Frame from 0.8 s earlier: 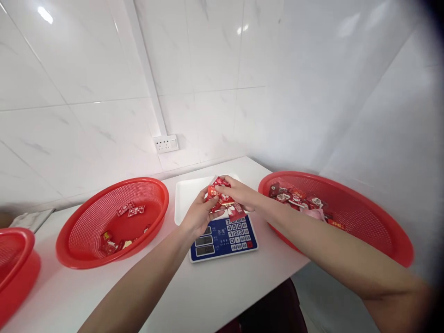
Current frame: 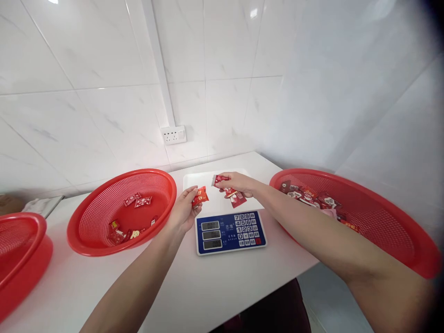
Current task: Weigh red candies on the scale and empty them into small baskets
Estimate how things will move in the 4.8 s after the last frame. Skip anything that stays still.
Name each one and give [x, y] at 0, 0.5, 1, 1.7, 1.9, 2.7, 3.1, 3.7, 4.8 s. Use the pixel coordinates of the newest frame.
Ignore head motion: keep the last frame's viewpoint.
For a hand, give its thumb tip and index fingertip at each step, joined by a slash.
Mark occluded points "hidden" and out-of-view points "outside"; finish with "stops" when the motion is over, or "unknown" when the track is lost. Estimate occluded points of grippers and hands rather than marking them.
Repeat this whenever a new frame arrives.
small red and gold candy: [229, 193] [239, 178] [236, 192] [223, 191] stops
dark red candy packet: [238, 199] [245, 186] [248, 200] [235, 195] stops
orange-red candy: [201, 195] [174, 248] [210, 316] [216, 314] [214, 309] [228, 226] [224, 197] stops
orange-red candy: hidden hidden hidden hidden hidden [225, 281] [219, 269] [240, 178] hidden
small red candy: hidden hidden [191, 328] [198, 325] [197, 316] [207, 278] [201, 271] [201, 270] [223, 185]
left hand: [197, 189]/[198, 187] [171, 236]/[172, 228] [206, 299]/[205, 289] [212, 296]/[211, 287] [212, 298]/[210, 283] [226, 275]/[221, 255] [218, 265]/[215, 251] [207, 274]/[199, 240] [204, 270]/[184, 240]
right hand: [214, 186]/[214, 183] [229, 168]/[229, 166] [228, 182]/[229, 183] [232, 171]/[232, 168] [232, 186]/[227, 180] [236, 227]/[231, 226] [227, 215]/[219, 213] [242, 182]/[237, 178] [220, 184]/[219, 184]

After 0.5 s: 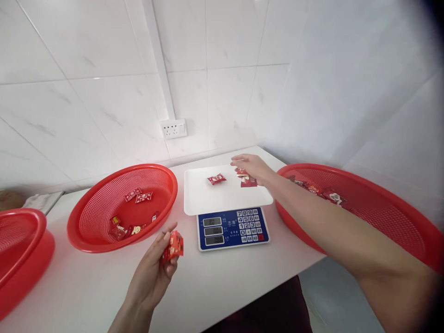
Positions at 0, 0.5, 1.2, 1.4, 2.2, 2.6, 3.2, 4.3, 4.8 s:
small red and gold candy: [242, 174] [238, 188] [225, 187] stops
dark red candy packet: [248, 181] [251, 196] [238, 191] stops
orange-red candy: [176, 245] [212, 313] [219, 312] [216, 307] [231, 223] [226, 193] stops
orange-red candy: hidden hidden hidden hidden [228, 279] [222, 267] [242, 174] hidden [235, 179]
small red candy: hidden [193, 328] [200, 325] [199, 316] [210, 277] [204, 270] [203, 268] [225, 181] hidden
left hand: [172, 233]/[173, 225] [208, 298]/[208, 287] [215, 296]/[214, 285] [216, 298]/[212, 281] [229, 274]/[224, 253] [221, 264]/[218, 249] [210, 273]/[201, 237] [206, 269]/[185, 237] [195, 264]/[180, 238]
right hand: [232, 164]/[231, 161] [231, 177]/[231, 179] [234, 167]/[235, 163] [235, 182]/[230, 176] [240, 225]/[235, 224] [229, 212]/[221, 209] [245, 177]/[240, 173] [222, 180]/[221, 179] [290, 184]/[286, 185]

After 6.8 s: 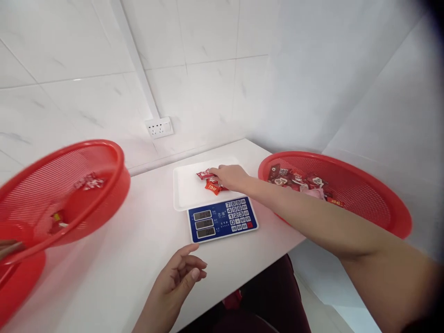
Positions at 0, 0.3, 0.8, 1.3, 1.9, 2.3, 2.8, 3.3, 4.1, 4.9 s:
red candy with white label: [213, 179] [203, 183] stops
red candy with white label: hidden [230, 169] [252, 176] [244, 178] [225, 273] [221, 282] [225, 182] [217, 176] stops
left hand: [198, 264]/[199, 247] [187, 271]/[191, 254] [206, 288]/[213, 268] [208, 292]/[215, 271] [219, 274]/[223, 287] [214, 281]/[210, 306] [196, 270]/[199, 283] [201, 278]/[205, 285] [220, 285]/[225, 287] [219, 287]/[225, 285]
right hand: [215, 178]/[212, 174] [229, 173]/[225, 168] [248, 178]/[247, 177] [240, 180]/[237, 176] [227, 286]/[205, 258] [226, 282]/[243, 292] [230, 185]/[233, 192] [230, 175]/[229, 175] unknown

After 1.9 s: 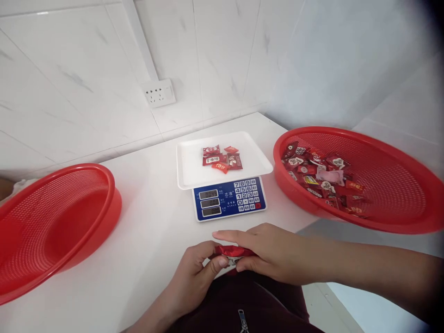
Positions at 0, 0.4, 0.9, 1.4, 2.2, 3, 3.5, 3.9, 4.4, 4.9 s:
red candy with white label: [233, 254] [230, 265] [236, 159] [225, 152] stops
red candy with white label: hidden hidden hidden hidden hidden hidden [310, 159] [262, 260] [242, 259] [239, 271]
left hand: [227, 256]/[230, 266] [223, 265]/[218, 285] [203, 250]/[205, 261] [208, 258]/[211, 263] [227, 265]/[231, 265] [227, 266]/[232, 263] [228, 265]/[233, 262] [255, 263]/[253, 261] [234, 254]/[224, 273] [226, 259]/[222, 283]
right hand: [237, 268]/[212, 239] [237, 267]/[255, 276] [243, 162]/[244, 170] [241, 151]/[239, 152] unknown

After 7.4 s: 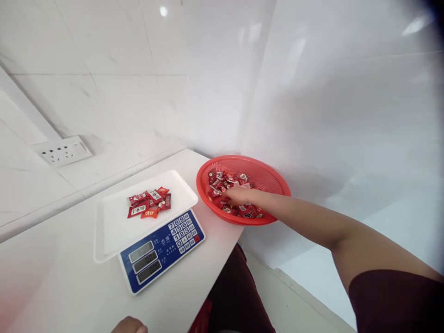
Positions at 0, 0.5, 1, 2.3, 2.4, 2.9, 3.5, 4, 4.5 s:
dark red candy packet: [164, 203] [164, 203] [164, 203] [164, 203] [164, 203] [164, 203] [164, 203] [165, 204] [176, 198]
orange-red candy: [162, 191] [162, 191] [162, 191] [163, 192] [165, 191] [188, 182] hidden hidden hidden
orange-red candy: hidden hidden [184, 179] [145, 208] stops

